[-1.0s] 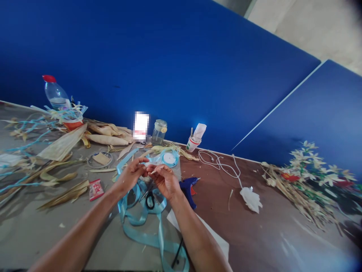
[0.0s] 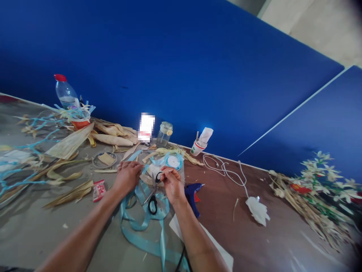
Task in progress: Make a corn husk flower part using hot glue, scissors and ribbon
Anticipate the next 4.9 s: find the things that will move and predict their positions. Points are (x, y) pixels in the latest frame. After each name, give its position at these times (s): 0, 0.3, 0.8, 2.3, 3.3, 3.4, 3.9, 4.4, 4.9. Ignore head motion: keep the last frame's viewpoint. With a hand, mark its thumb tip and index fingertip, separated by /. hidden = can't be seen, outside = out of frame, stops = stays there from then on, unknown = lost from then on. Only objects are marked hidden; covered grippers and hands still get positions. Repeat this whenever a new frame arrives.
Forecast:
left hand: (139, 172)/(145, 168) (134, 172)/(141, 172) (145, 172)/(149, 173) (149, 165)/(148, 162) (156, 172)/(157, 172) (157, 172)/(157, 174) (158, 176)/(153, 179) (156, 173)/(152, 180) (151, 168)/(150, 169)
right hand: (166, 171)/(167, 174) (166, 171)/(167, 173) (165, 170)/(166, 172) (165, 172)/(168, 171) (160, 173)/(159, 177) (158, 175)/(158, 178) (157, 178)/(157, 181) (158, 174)/(162, 180) (162, 171)/(161, 171)

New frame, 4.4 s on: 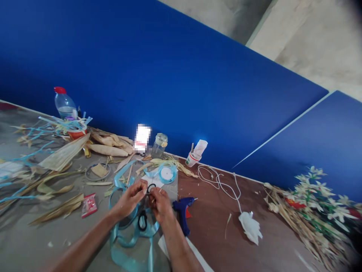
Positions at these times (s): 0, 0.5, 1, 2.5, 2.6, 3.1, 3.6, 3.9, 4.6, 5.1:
loose light blue ribbon: (134, 236) (134, 236) (134, 236) (131, 224) (132, 223) (134, 239) stops
left hand: (147, 189)/(143, 195) (143, 183)/(142, 184) (138, 180)/(140, 179) (132, 175)/(130, 174) (137, 177)/(135, 177) (147, 187)/(147, 185) (148, 189)/(149, 185) (145, 185)/(145, 187) (149, 191)/(148, 182) (150, 193)/(151, 185)
right hand: (150, 189)/(153, 196) (154, 185)/(154, 185) (153, 186)/(151, 183) (155, 184)/(151, 183) (154, 185)/(150, 182) (152, 186)/(151, 191) (150, 187)/(150, 192) (149, 188)/(149, 193) (152, 193)/(152, 186) (150, 197)/(152, 183)

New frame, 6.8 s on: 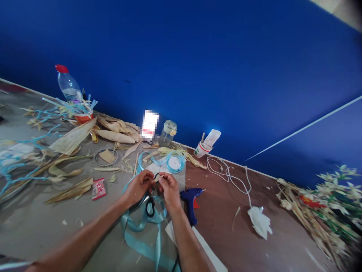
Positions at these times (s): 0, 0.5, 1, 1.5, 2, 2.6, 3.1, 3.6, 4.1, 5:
left hand: (156, 180)/(153, 178) (157, 181)/(155, 177) (158, 182)/(156, 188) (157, 178)/(155, 185) (159, 180)/(157, 185) (161, 183)/(155, 185) (158, 180)/(152, 186) (159, 183)/(152, 187) (159, 186)/(153, 189) (155, 182)/(157, 173)
right hand: (160, 177)/(159, 175) (158, 178)/(157, 182) (161, 176)/(158, 182) (164, 174)/(163, 181) (162, 176)/(162, 184) (159, 178)/(158, 184) (159, 179)/(158, 184) (159, 178)/(158, 182) (157, 178)/(156, 179) (158, 178)/(157, 177)

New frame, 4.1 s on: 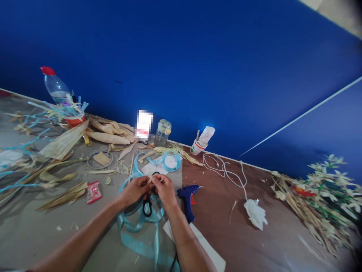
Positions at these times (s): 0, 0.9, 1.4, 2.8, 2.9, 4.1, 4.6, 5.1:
small corn husk petal piece: (150, 181) (153, 184) (158, 184) (159, 183) (158, 183) (159, 184) (157, 186) (154, 187)
left hand: (155, 186)/(150, 189) (151, 182)/(153, 172) (146, 177)/(150, 177) (135, 175)/(135, 179) (140, 177)/(140, 180) (153, 184)/(158, 179) (154, 184)/(157, 180) (155, 182)/(154, 184)
right hand: (153, 177)/(152, 179) (154, 178)/(153, 177) (160, 175)/(160, 178) (161, 173)/(160, 177) (160, 174)/(160, 178) (159, 174)/(161, 178) (157, 176)/(158, 179) (153, 178)/(154, 182)

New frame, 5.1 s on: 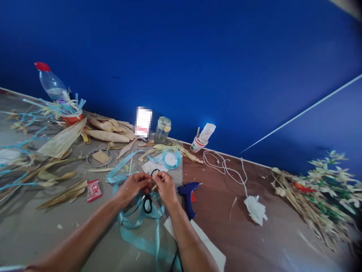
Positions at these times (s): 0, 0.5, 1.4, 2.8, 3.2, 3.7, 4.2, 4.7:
small corn husk petal piece: (154, 185) (157, 185) (144, 168) (147, 172) (148, 175) (148, 199) (150, 201) (145, 188)
thin corn husk strip: hidden hidden hidden hidden hidden hidden (132, 172) (139, 156)
left hand: (155, 180)/(154, 182) (140, 166)/(139, 165) (140, 167)/(140, 166) (144, 172)/(143, 172) (143, 181)/(146, 181) (137, 202)/(144, 203) (140, 205)/(146, 205) (137, 191)/(141, 193)
right hand: (153, 176)/(154, 180) (156, 177)/(153, 177) (151, 170)/(149, 171) (152, 171)/(154, 173) (151, 161)/(151, 159) (127, 164)/(122, 159) (127, 165)/(128, 167) (138, 156)/(138, 158)

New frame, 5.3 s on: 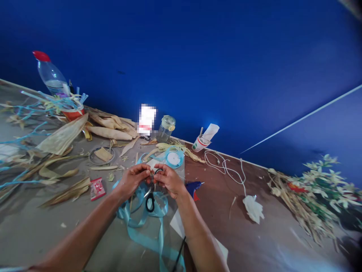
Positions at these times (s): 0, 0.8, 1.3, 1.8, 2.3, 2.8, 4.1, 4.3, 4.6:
thin corn husk strip: (157, 170) (156, 179) (155, 181) stops
right hand: (153, 176)/(155, 167) (158, 175)/(157, 177) (157, 175)/(155, 177) (158, 170)/(157, 184) (158, 176)/(154, 172) (158, 170)/(155, 179) (160, 170)/(158, 177) (156, 173)/(154, 172) (157, 173)/(156, 176)

